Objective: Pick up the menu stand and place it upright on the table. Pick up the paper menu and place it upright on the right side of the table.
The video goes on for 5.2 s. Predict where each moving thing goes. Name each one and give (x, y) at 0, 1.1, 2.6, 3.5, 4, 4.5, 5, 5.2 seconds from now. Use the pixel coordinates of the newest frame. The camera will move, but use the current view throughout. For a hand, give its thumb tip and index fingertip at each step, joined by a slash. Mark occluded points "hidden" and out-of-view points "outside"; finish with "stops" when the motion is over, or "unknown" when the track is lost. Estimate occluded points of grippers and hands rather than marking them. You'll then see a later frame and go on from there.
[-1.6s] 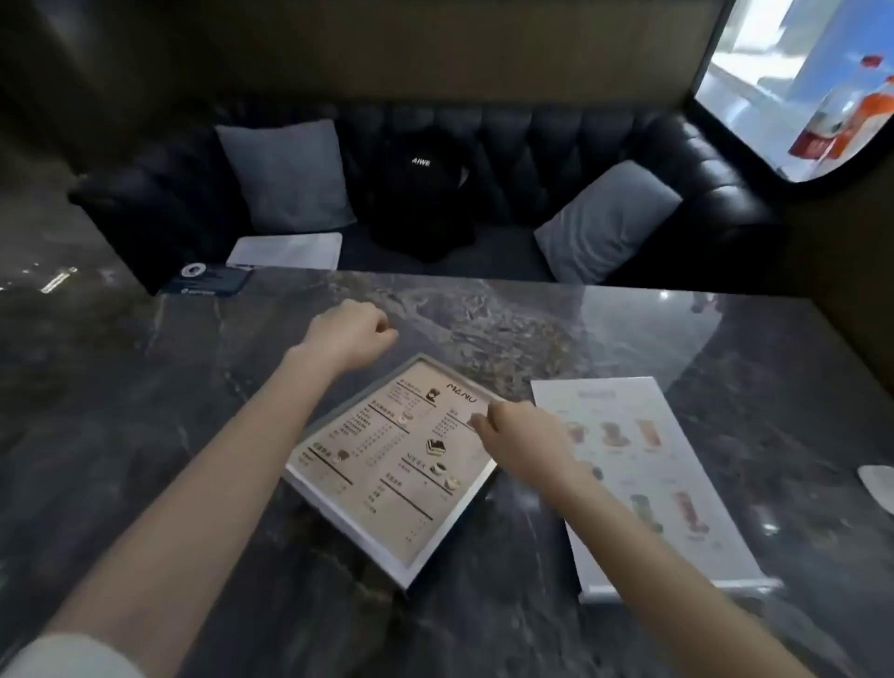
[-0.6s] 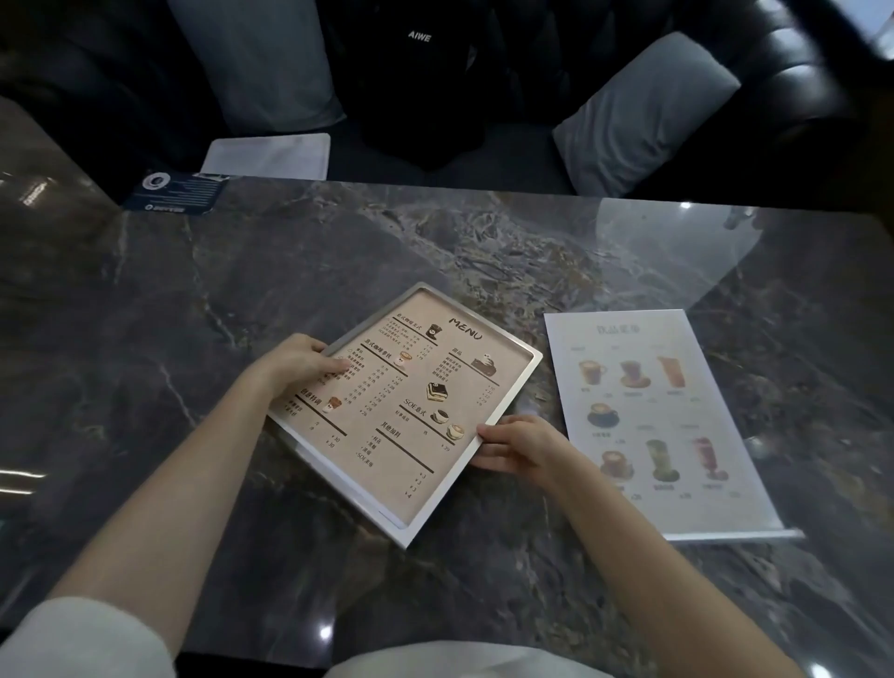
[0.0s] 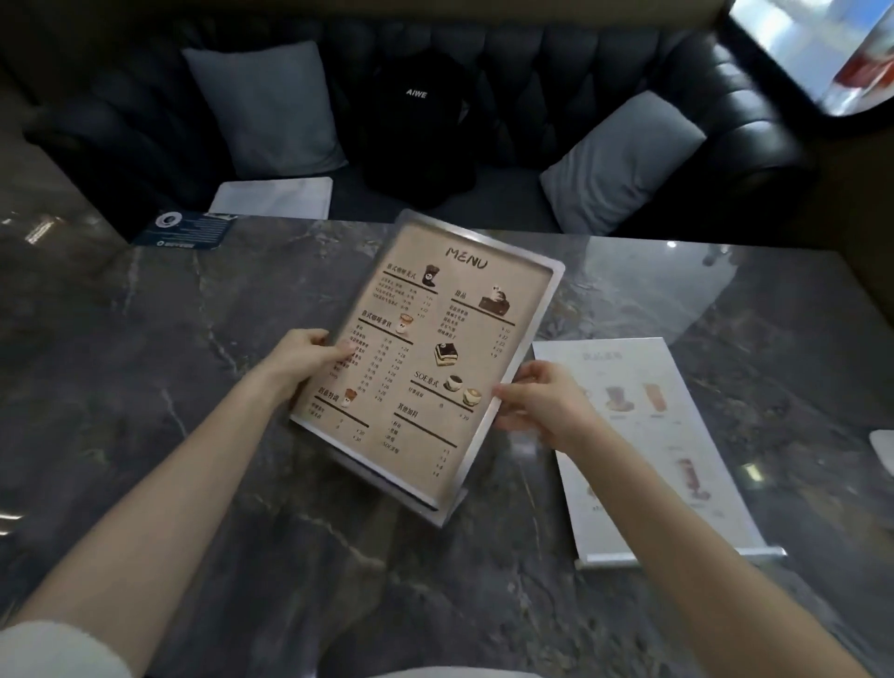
white paper drinks menu: (650, 440) (650, 440) (637, 441) (693, 363) (697, 398) (832, 376) outside outside
left hand: (356, 352)/(348, 348) (350, 366)/(351, 351) (600, 499)/(545, 446) (596, 400)/(580, 383) (627, 402)/(609, 381) (781, 355)/(754, 339) outside outside
right hand: (492, 387)/(504, 381) (480, 423)/(490, 417) (714, 508)/(728, 458) (742, 468)/(760, 442) (767, 492)/(765, 460) (884, 502)/(865, 487) outside outside

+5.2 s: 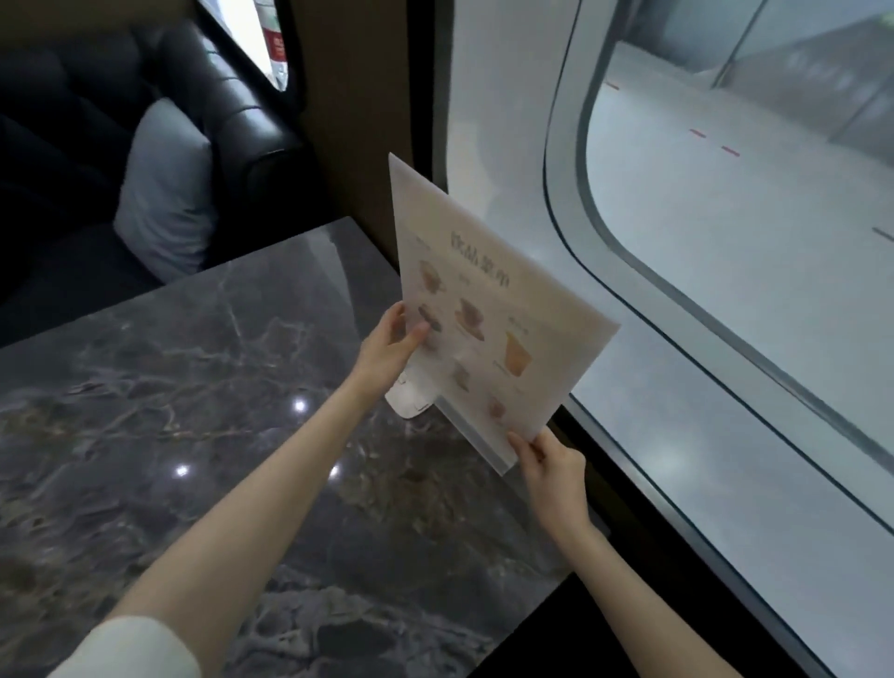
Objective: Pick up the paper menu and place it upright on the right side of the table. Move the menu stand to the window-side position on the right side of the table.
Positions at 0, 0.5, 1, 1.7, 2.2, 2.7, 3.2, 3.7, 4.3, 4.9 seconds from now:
metal-framed brown menu stand: outside outside outside outside outside outside outside outside outside (264, 250)
white paper drinks menu: (478, 324) (507, 332) stops
left hand: (432, 318)/(418, 301) (465, 324)/(445, 305) (461, 339)/(444, 318) (211, 500)/(197, 484) outside outside outside outside outside (168, 223)/(200, 230)
right hand: (513, 435)/(508, 420) (534, 437)/(532, 432) (528, 439)/(536, 434) (305, 499)/(317, 464) outside outside outside outside (3, 511)/outside (326, 310)/(315, 296)

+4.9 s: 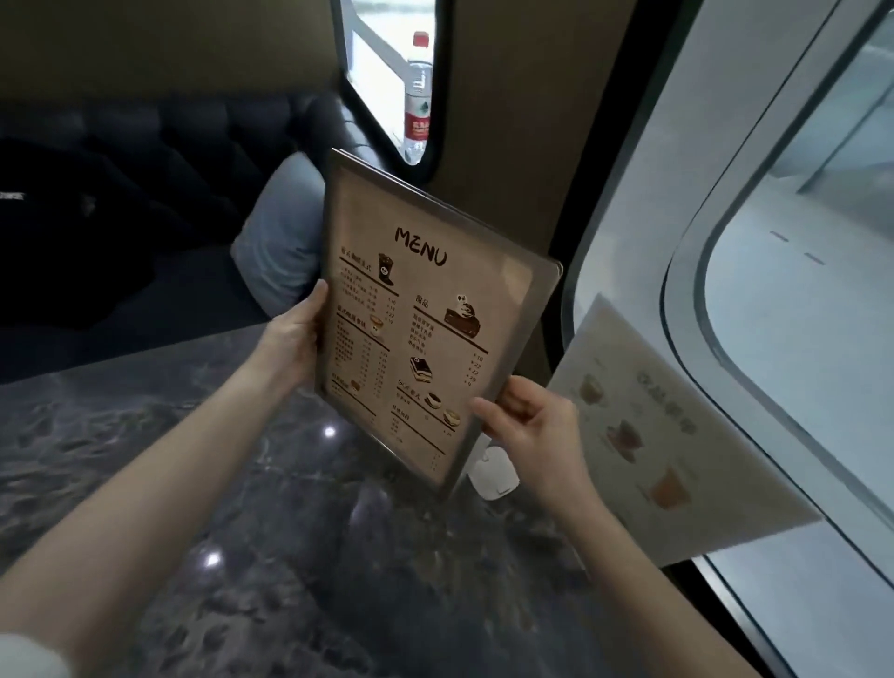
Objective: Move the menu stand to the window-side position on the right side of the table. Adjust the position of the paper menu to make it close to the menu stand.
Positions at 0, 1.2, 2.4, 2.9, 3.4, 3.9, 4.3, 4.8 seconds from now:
metal-framed brown menu stand: (416, 328) (475, 321) (487, 331) (484, 328) (489, 320) (498, 316) (515, 313) (515, 313)
left hand: (331, 286)/(360, 299) (428, 279)/(440, 289) (474, 359)/(466, 390) (447, 381)/(456, 394) (445, 387)/(473, 384) (453, 386)/(479, 385) (469, 376)/(476, 387) (468, 389)/(456, 404)
right hand: (472, 401)/(470, 388) (496, 388)/(497, 374) (541, 321)/(520, 321) (545, 266)/(536, 275) (534, 279)/(532, 288) (545, 270)/(543, 283) (568, 266)/(579, 271) (580, 265)/(588, 268)

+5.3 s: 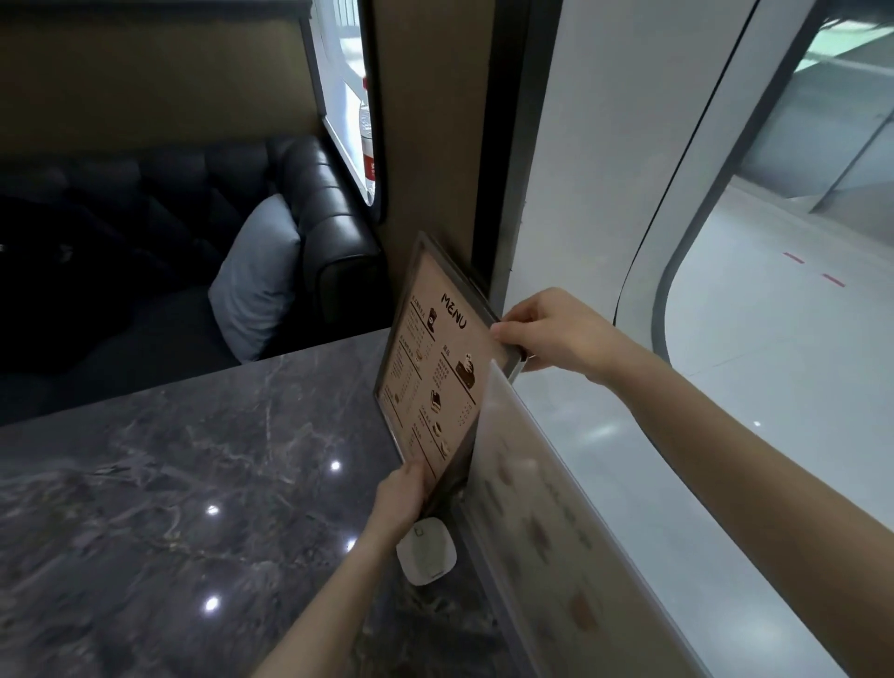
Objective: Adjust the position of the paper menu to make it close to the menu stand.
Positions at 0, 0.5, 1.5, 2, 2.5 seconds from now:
metal-framed brown menu stand: (439, 373) (438, 409) stops
white paper drinks menu: (545, 545) (545, 545) (544, 553) (556, 549) (562, 575)
left hand: (415, 465)/(428, 475) (499, 589)/(474, 532) (487, 662)/(460, 573) (481, 631)/(462, 572) (470, 597)/(463, 587)
right hand: (489, 323)/(484, 339) (536, 406)/(519, 423) (571, 456)/(542, 446) (583, 444)/(567, 432) (569, 439)/(563, 383)

